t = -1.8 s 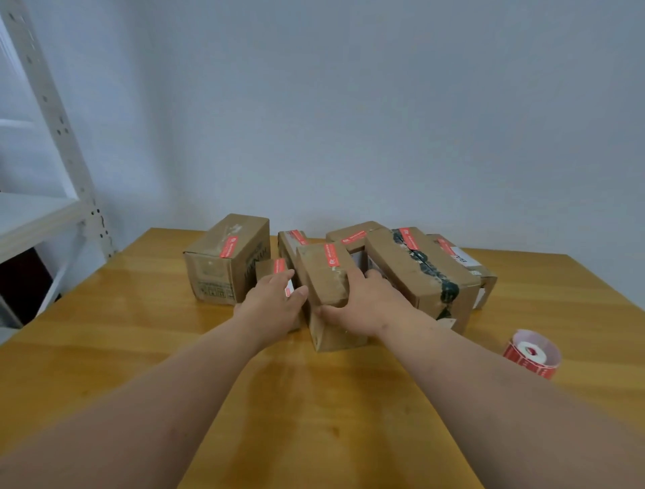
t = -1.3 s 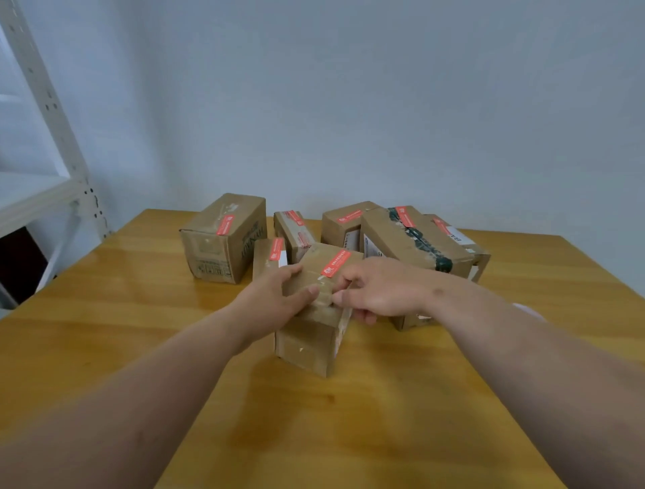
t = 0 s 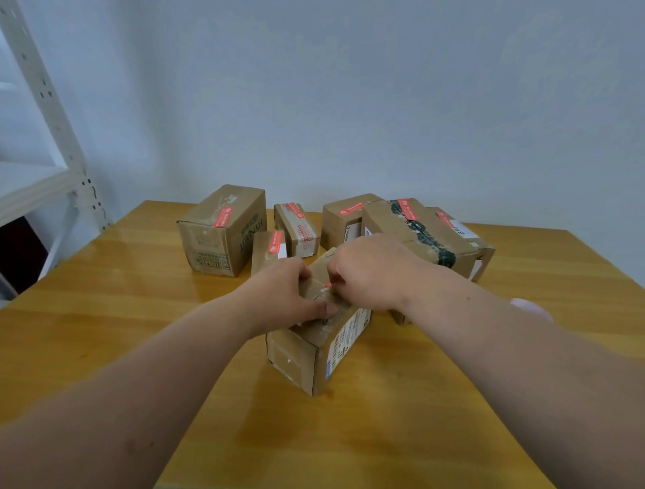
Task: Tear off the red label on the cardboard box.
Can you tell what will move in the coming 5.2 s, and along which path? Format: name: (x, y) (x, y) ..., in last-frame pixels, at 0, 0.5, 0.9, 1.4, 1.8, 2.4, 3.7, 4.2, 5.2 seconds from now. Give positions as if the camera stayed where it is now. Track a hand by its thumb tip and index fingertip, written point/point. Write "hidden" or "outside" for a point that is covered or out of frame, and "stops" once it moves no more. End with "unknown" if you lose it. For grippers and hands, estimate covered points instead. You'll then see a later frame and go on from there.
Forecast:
medium cardboard box with clear tape and white shipping label: (319, 328) (318, 329) (320, 332) (322, 333) (317, 332) (317, 332) (313, 343) stops
red label strip: (330, 285) (344, 267) (356, 252) (371, 232) (326, 250) (326, 260) (310, 300) (311, 301) (312, 307)
left hand: (340, 304)/(315, 270) (340, 306)/(316, 271) (334, 313)/(313, 272) (324, 318)/(317, 276) (322, 237)/(324, 264) (305, 266)/(311, 269) (296, 291)/(287, 295) (295, 290)/(286, 294) (292, 310)/(293, 287)
right hand: (334, 275)/(343, 285) (330, 277)/(343, 284) (347, 262)/(360, 270) (378, 224)/(373, 229) (327, 247)/(339, 266) (338, 245)/(346, 248) (328, 283)/(336, 295) (326, 284)/(337, 294) (339, 291)/(334, 267)

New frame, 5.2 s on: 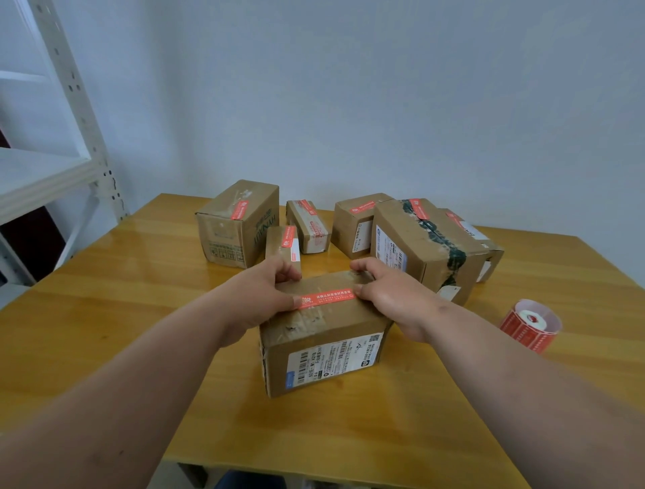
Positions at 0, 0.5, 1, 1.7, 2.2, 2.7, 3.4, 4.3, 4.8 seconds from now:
medium cardboard box with clear tape and white shipping label: (324, 333) (324, 334) (325, 335) (324, 335) (323, 334) (326, 343) (312, 328) (322, 327) (323, 328)
red label strip: hidden hidden hidden hidden hidden hidden (354, 338) (352, 304) (352, 304)
left hand: (307, 300)/(307, 278) (308, 304)/(307, 280) (305, 292)/(306, 277) (307, 295)/(309, 277) (305, 301)/(310, 275) (291, 386)/(303, 285) (248, 268)/(263, 329) (322, 323)/(281, 269) (323, 321)/(282, 268)
right hand: (351, 284)/(346, 262) (339, 296)/(344, 269) (340, 280)/(345, 266) (340, 278)/(344, 265) (328, 287)/(342, 266) (374, 357)/(349, 279) (360, 292)/(354, 313) (372, 301)/(383, 305) (374, 297)/(386, 304)

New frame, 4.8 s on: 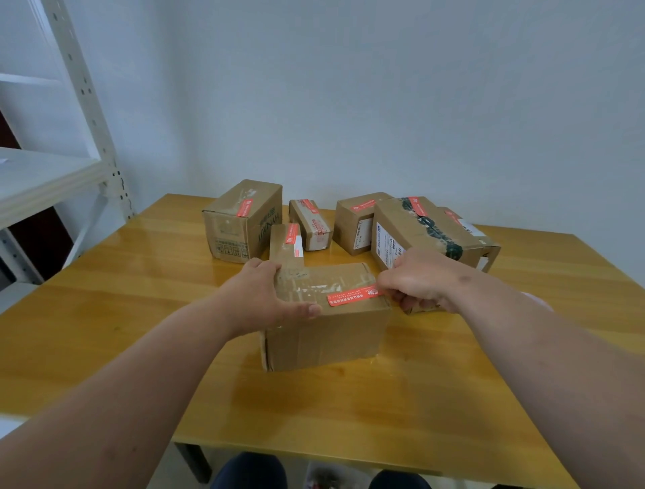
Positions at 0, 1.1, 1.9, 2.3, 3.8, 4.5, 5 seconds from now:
red label strip: (353, 295) (354, 295) (349, 290) (337, 248) (322, 287) stops
left hand: (325, 310)/(286, 262) (324, 310)/(284, 262) (324, 309)/(285, 263) (319, 298)/(279, 252) (306, 269)/(294, 278) (308, 271)/(295, 274) (281, 272)/(293, 271)
right hand: (374, 288)/(386, 294) (376, 281)/(391, 290) (365, 263)/(371, 268) (359, 233)/(367, 244) (340, 279)/(349, 289) (339, 284)/(350, 290) (348, 281)/(349, 262)

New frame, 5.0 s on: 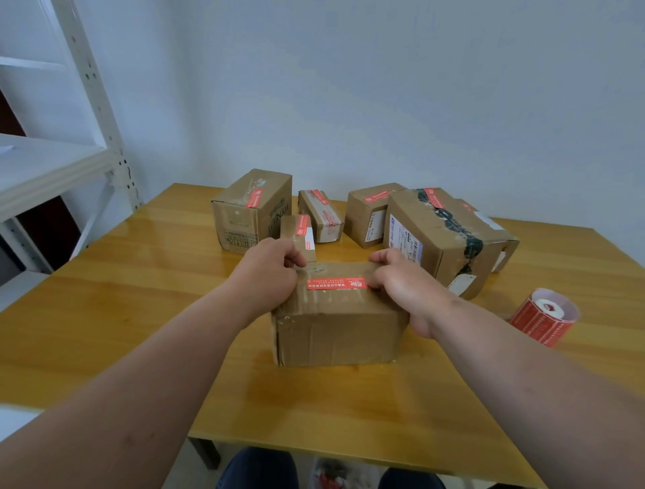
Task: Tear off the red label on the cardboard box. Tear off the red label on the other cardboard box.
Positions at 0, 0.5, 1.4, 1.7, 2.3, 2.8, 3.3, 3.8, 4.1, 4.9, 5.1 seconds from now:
medium cardboard box with clear tape and white shipping label: (338, 315) (339, 315) (339, 315) (339, 315) (339, 316) (311, 319) (248, 280) (233, 264) (235, 263) (211, 292) (211, 292)
narrow flat cardboard box: (298, 234) (298, 234) (298, 234) (298, 234) (298, 234) (298, 234) (298, 234) (292, 241) (298, 246) (371, 334) (377, 334)
red label strip: (337, 284) (336, 285) (335, 285) (334, 285) (331, 286) (313, 288) (241, 251) (236, 235) (229, 242) (211, 262) (211, 262)
red label strip: (303, 225) (303, 225) (303, 225) (303, 225) (303, 225) (303, 225) (303, 225) (299, 223) (305, 228) (351, 313) (357, 313)
left hand: (295, 265)/(307, 264) (304, 281)/(310, 262) (313, 271)/(311, 254) (315, 273)/(311, 255) (308, 277)/(306, 252) (323, 331)/(305, 259) (221, 260)/(247, 216) (253, 245)/(241, 218) (261, 239)/(252, 209) (349, 333)/(343, 284) (357, 335)/(345, 304)
right hand: (364, 276)/(363, 256) (353, 282)/(361, 260) (347, 270)/(359, 263) (350, 274)/(359, 263) (349, 278)/(359, 262) (346, 322)/(340, 262) (287, 263)/(282, 256) (274, 262)/(297, 234) (290, 271)/(307, 243) (419, 349)/(378, 305) (421, 348)/(382, 303)

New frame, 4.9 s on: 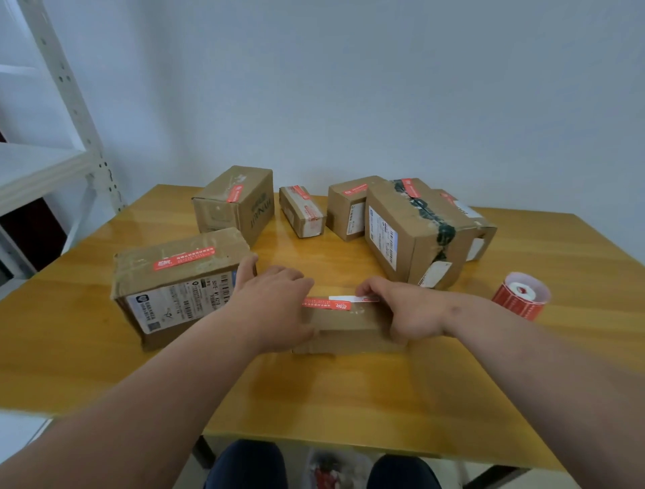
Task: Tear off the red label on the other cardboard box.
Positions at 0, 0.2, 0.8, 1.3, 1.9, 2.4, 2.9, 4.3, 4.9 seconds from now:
narrow flat cardboard box: (346, 323) (351, 322) (355, 329) (355, 331) (354, 332) (356, 334) (357, 334) (358, 326) (354, 328)
red label strip: (326, 303) (333, 303) (333, 307) (329, 308) (326, 307) (324, 307) (325, 307) (335, 291) (348, 291)
left hand: (324, 322)/(319, 275) (331, 324)/(322, 295) (327, 334)/(323, 294) (325, 337)/(322, 294) (324, 338)/(320, 292) (320, 340)/(318, 292) (321, 339)/(318, 290) (328, 343)/(316, 295) (324, 291)/(328, 293)
right hand: (394, 335)/(355, 295) (396, 334)/(359, 293) (353, 308)/(348, 296) (349, 307)/(348, 307) (344, 307)/(346, 305) (342, 299)/(346, 297) (346, 298)/(340, 298) (357, 279)/(355, 265) (366, 287)/(359, 281)

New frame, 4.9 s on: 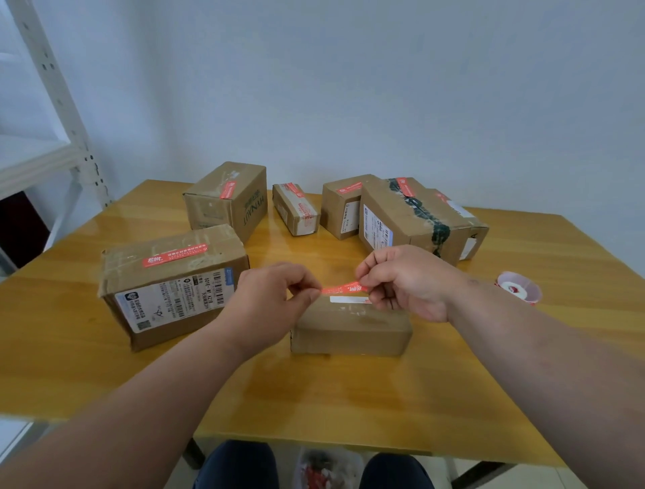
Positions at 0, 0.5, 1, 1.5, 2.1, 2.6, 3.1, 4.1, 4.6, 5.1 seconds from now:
red label strip: (344, 289) (335, 289) (351, 304) (348, 324) (352, 327) (349, 320) (351, 306) (354, 303) (357, 324) (351, 391)
left hand: (319, 289)/(324, 291) (311, 286)/(315, 293) (346, 299)/(350, 298) (342, 314)/(341, 322) (346, 324)/(359, 318) (336, 313)/(336, 318) (349, 293)/(349, 300) (351, 310)/(342, 298) (354, 325)/(350, 315) (350, 395)/(348, 379)
right hand: (362, 286)/(355, 280) (357, 287)/(362, 290) (339, 306)/(351, 310) (356, 316)/(356, 321) (357, 325)/(351, 315) (361, 311)/(370, 315) (353, 297)/(362, 301) (344, 303)/(350, 313) (362, 329)/(359, 319) (363, 395)/(351, 372)

